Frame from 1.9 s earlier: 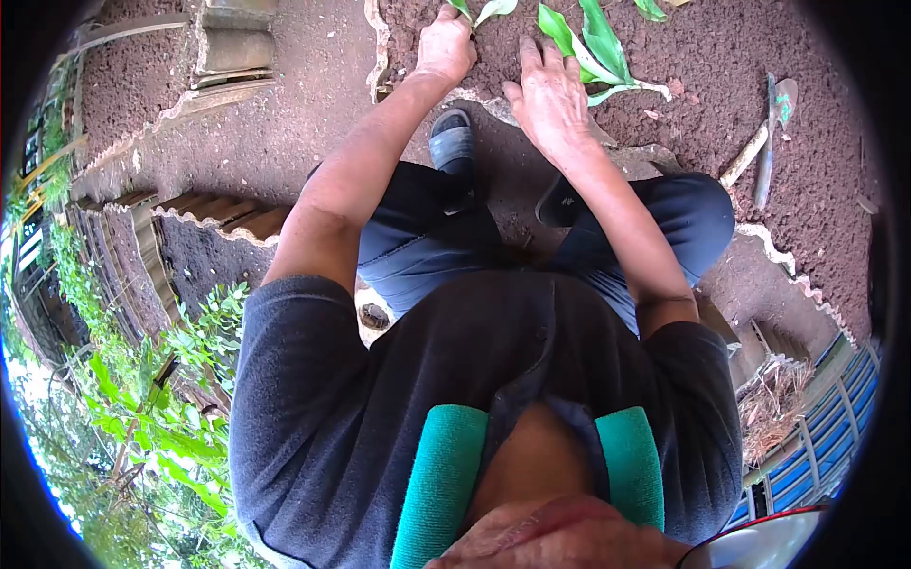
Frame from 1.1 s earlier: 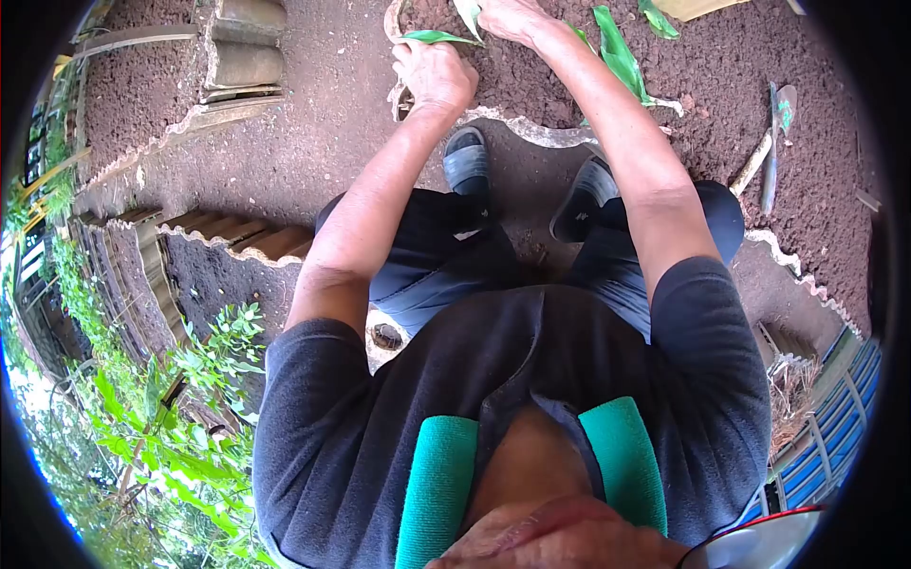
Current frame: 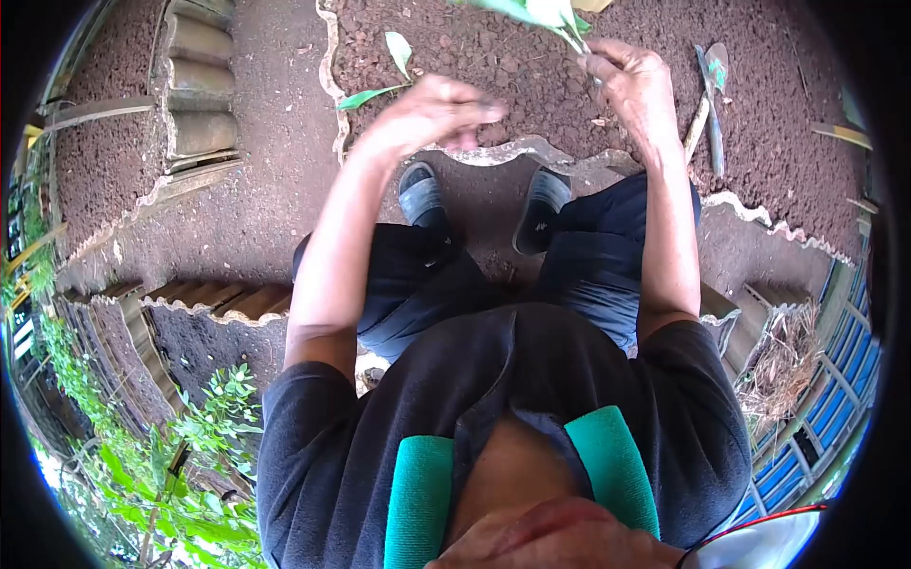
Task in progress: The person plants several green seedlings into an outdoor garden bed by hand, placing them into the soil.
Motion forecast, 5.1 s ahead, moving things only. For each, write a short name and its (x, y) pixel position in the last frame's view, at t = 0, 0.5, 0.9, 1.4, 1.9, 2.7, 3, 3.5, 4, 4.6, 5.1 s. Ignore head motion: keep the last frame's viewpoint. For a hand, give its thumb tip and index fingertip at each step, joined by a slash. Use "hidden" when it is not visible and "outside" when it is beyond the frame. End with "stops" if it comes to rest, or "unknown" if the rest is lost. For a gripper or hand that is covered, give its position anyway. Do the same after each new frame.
seedling with long bright green leaves: (548, 17) (535, 76) stops
seedling with one broad oval leaf: hidden outside outside (283, 34) (292, 30) (378, 8) (399, 9) (387, 15) stops
left hand: (503, 118)/(496, 120) (481, 67)/(457, 79) (444, 11)/(454, 16) (288, 22)/(289, 17) (354, 16)/(352, 14) (412, 25)/(405, 22) (416, 36)/(416, 24) (349, 31)/(347, 14) (402, 2)/outside outside outside
right hand: (585, 60)/(582, 51) outside (463, 13)/outside (445, 27)/(416, 24) (415, 48)/(414, 40) (437, 42)/(444, 40) (441, 28)/(437, 5) outside outside outside outside

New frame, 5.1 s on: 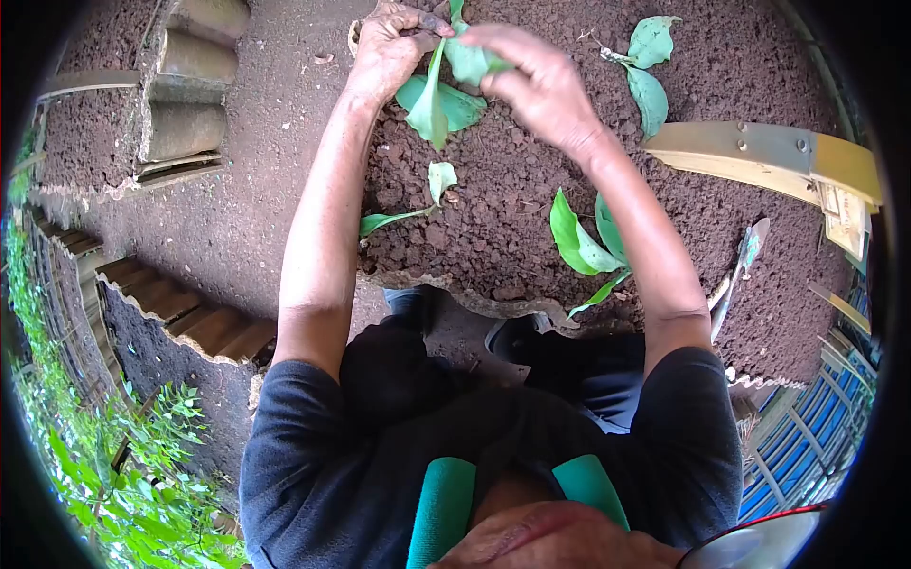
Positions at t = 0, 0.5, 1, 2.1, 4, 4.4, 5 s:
seedling with long bright green leaves: (589, 245) (589, 245) (589, 245) (662, 295) hidden hidden hidden
large seedling with several wide leaves: (453, 64) (500, 56) (463, 8) outside stops
left hand: (428, 37)/(436, 29) (473, 67)/(484, 1) (440, 12)/(432, 1) (632, 389)/(621, 353) outside outside outside
right hand: (487, 72)/(464, 39) outside (512, 1)/(490, 17) (655, 383)/(642, 367) outside outside outside

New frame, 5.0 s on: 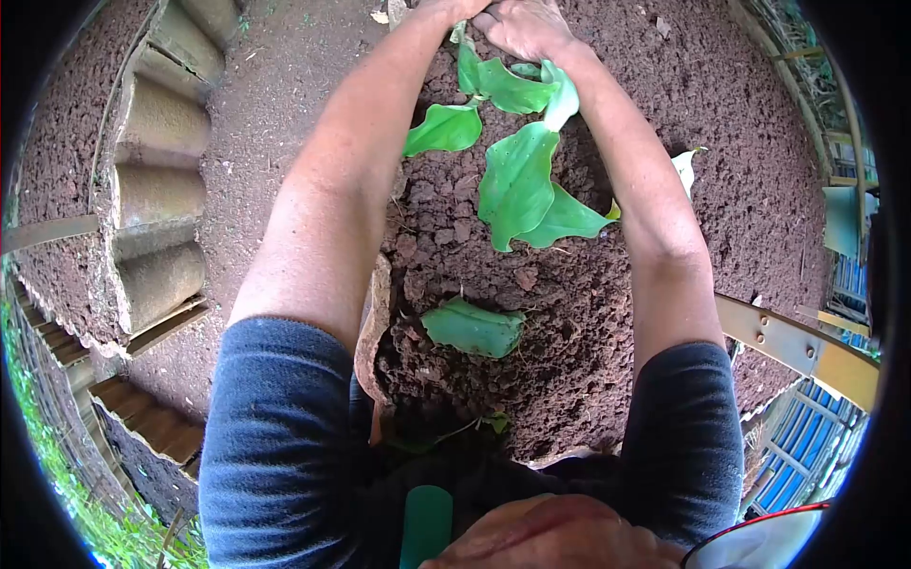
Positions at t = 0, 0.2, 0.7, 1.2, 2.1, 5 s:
seedling with long bright green leaves: hidden hidden (527, 1) outside stops
left hand: outside outside (486, 0)/outside (482, 11)/outside (473, 12)/(474, 3) outside
right hand: (475, 21)/(488, 18) (514, 22)/(524, 3) outside outside (531, 43)/(513, 33) outside

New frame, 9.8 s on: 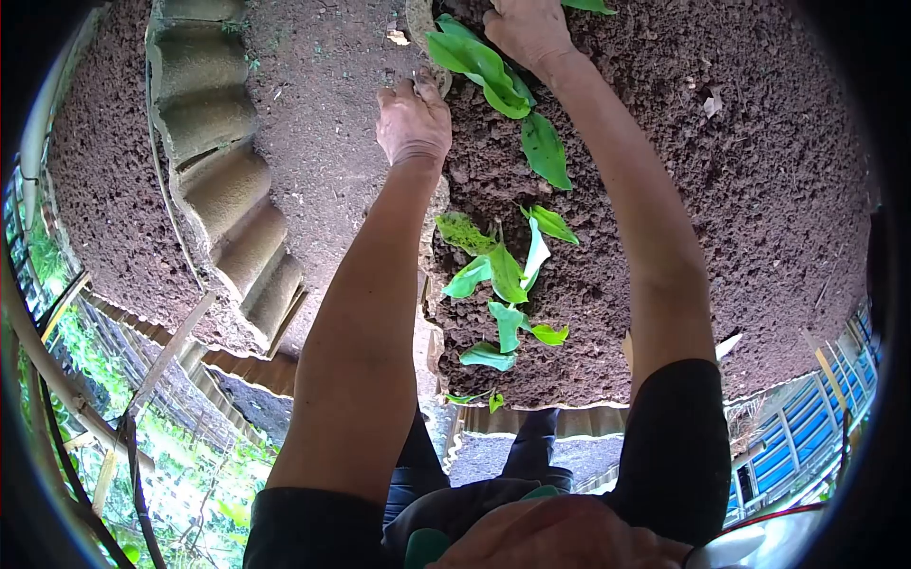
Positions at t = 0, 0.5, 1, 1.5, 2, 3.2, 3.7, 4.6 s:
right hand: (490, 15)/outside (515, 29)/outside outside (460, 1)/(466, 2) (697, 7)/outside outside outside (501, 26)/(510, 1)

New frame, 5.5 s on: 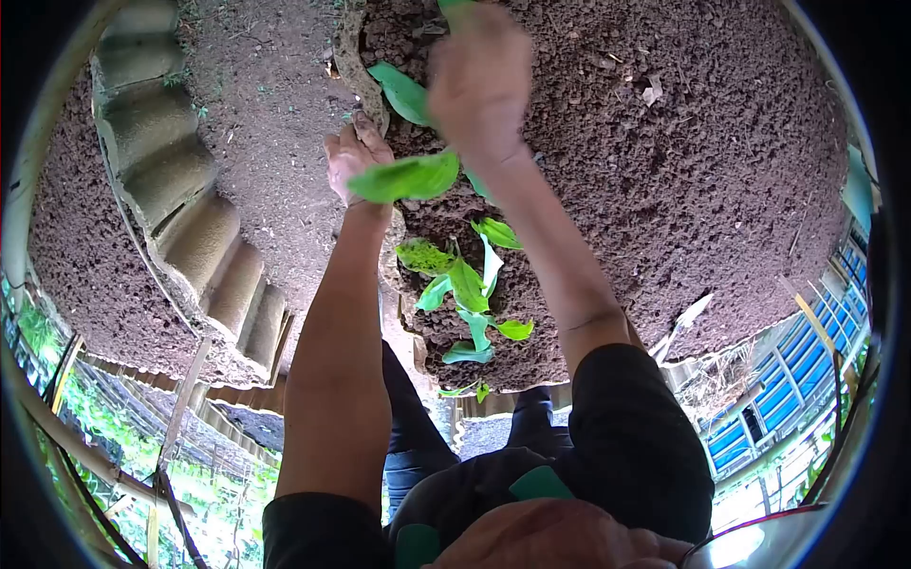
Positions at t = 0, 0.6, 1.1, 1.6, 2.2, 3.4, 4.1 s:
seedling with two blue-green leaves: (455, 9) (432, 41) (432, 41) (432, 41) (432, 41) (432, 41) hidden
right hand: (436, 44)/(447, 18) (625, 100)/(628, 84) (600, 62)/(603, 49) (649, 101)/(635, 100) (512, 2)/outside outside (593, 109)/(614, 89)

